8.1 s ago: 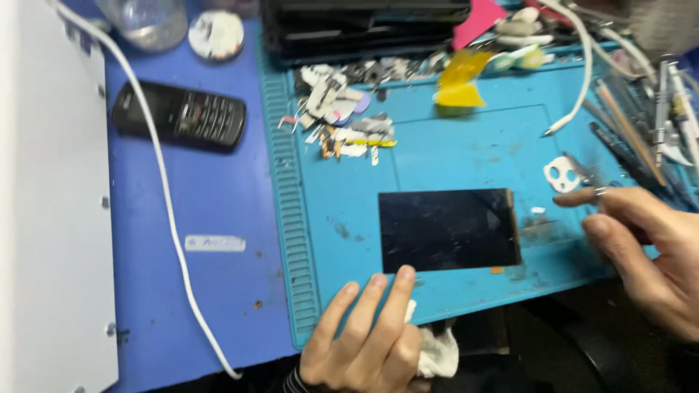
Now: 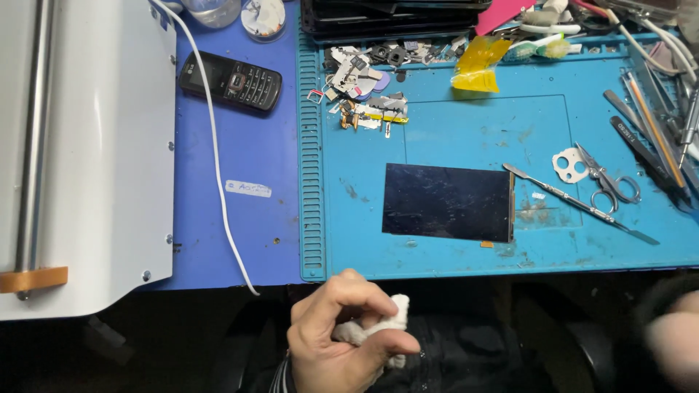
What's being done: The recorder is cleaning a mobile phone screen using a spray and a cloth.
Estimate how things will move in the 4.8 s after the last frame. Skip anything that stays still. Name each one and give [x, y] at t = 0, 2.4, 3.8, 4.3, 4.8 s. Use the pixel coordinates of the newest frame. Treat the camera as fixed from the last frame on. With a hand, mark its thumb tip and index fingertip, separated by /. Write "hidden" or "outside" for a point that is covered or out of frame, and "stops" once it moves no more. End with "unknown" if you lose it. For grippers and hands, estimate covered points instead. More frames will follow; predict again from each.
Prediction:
white cleaning cloth: [377, 327] [356, 298] [290, 374] [335, 300] [351, 316]
clear spray bottle: [212, 10] outside [385, 168] outside outside
left hand: [425, 345]/[387, 316] [349, 307]/[352, 283] [270, 350]/[299, 304] [319, 306]/[326, 280] [333, 307]/[343, 295]

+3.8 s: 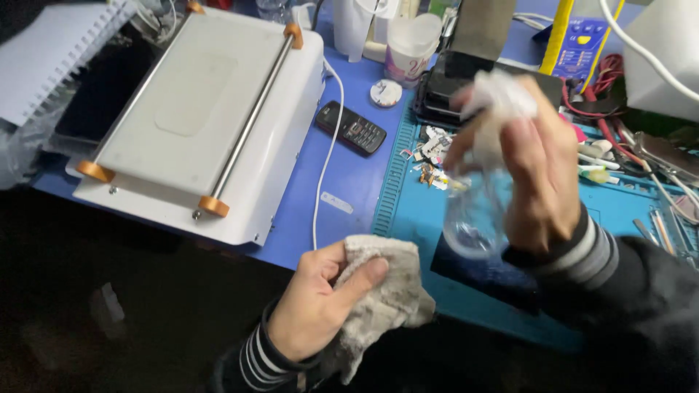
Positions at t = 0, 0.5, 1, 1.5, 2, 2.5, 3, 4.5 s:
white cleaning cloth: [382, 295] [393, 292] [413, 293] [534, 354] [543, 342] [619, 336] [531, 295] [511, 280]
clear spray bottle: [484, 180] [371, 39] [383, 46] [383, 46] hidden hidden hidden hidden
black phone screen panel: [481, 267] [481, 267] [481, 267] [481, 267] [481, 267] [481, 267] [494, 247] [482, 239]
left hand: [381, 269]/[397, 257] [383, 290]/[389, 278] [403, 282]/[409, 279] [521, 337]/[512, 324] [528, 354]/[517, 341] [485, 265]/[470, 242] [490, 274]/[456, 239] [473, 271]/[448, 268]
right hand: [514, 118]/[461, 96] [362, 3]/outside [445, 235]/[425, 186] [545, 381]/[540, 373] [569, 352]/[534, 348] [604, 350]/[582, 313] [536, 308]/[521, 285] [511, 297]/[510, 295]

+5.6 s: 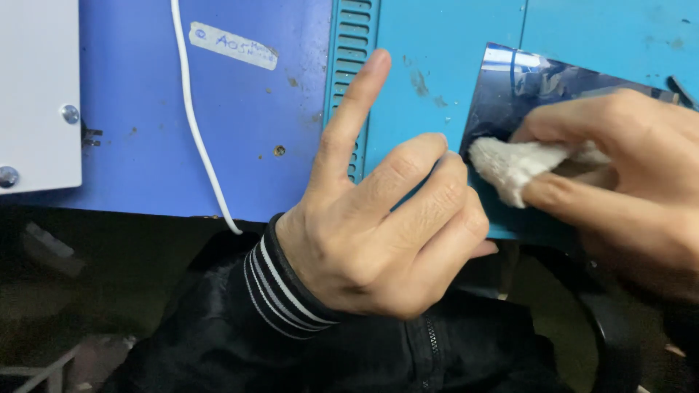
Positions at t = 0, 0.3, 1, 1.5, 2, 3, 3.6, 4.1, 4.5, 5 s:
white cleaning cloth: [524, 166] [522, 171] [509, 143] [517, 132] [523, 118] [497, 174] [516, 154] outside outside outside
black phone screen panel: [546, 104] [546, 104] [546, 104] [546, 104] [546, 104] [533, 110] [549, 89] [646, 139] [661, 183] [637, 148]
metal spatula tool: [682, 90] [682, 90] [682, 90] [682, 90] [682, 90] [682, 90] [682, 90] [682, 90] outside outside
left hand: [503, 198]/[461, 197] [487, 187]/[455, 215] [483, 209]/[437, 238] [477, 202]/[441, 241] [466, 194]/[435, 243] [485, 219]/[440, 250] [483, 227]/[448, 249] [529, 261]/[506, 211] [584, 224]/[695, 74] [628, 209]/outside
right hand: [538, 205]/[518, 180] [528, 208]/[522, 142] [533, 174]/[493, 150] [555, 198]/[499, 150] [561, 163]/[513, 142] [539, 194]/[503, 167] [550, 198]/[513, 172] [698, 220]/[683, 212] outside outside

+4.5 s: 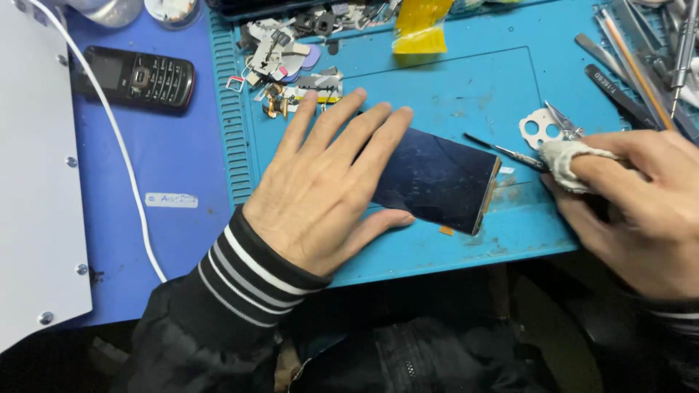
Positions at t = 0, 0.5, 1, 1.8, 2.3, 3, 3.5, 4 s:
white cleaning cloth: [573, 164] [654, 140] [481, 192] [500, 175] [512, 169] [637, 119] outside hidden
black phone screen panel: [431, 175] [435, 153] [420, 162] stops
metal spatula tool: [530, 162] [605, 125] [560, 99] [560, 99] [560, 99] [560, 99] [560, 99] outside
small metal scissors: [568, 129] [625, 112] [649, 129] stops
left hand: [407, 215]/[401, 110] [439, 196]/[413, 104] [397, 255]/[365, 185] [372, 207]/[377, 179] [374, 201]/[378, 179] [375, 219]/[390, 186] [381, 228]/[405, 197] [391, 231]/[409, 212]
right hand: [563, 192]/[562, 163] [604, 161]/[631, 135] [516, 233]/[474, 201] [502, 197]/[506, 195] [508, 191]/[506, 188] unknown

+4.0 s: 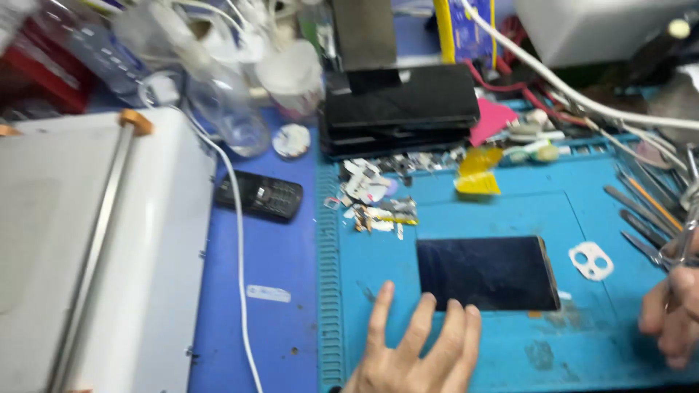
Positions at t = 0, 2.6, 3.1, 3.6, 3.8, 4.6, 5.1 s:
metal spatula tool: [684, 240] [552, 277] [547, 283] [525, 292] [529, 288] [519, 287] [500, 284]
right hand: [666, 279]/[653, 297] [536, 275]/[557, 261] [528, 287]/[542, 269] [508, 291]/[522, 281] [515, 295]/[539, 283] [547, 292]/[527, 288] [538, 283]/[522, 282]

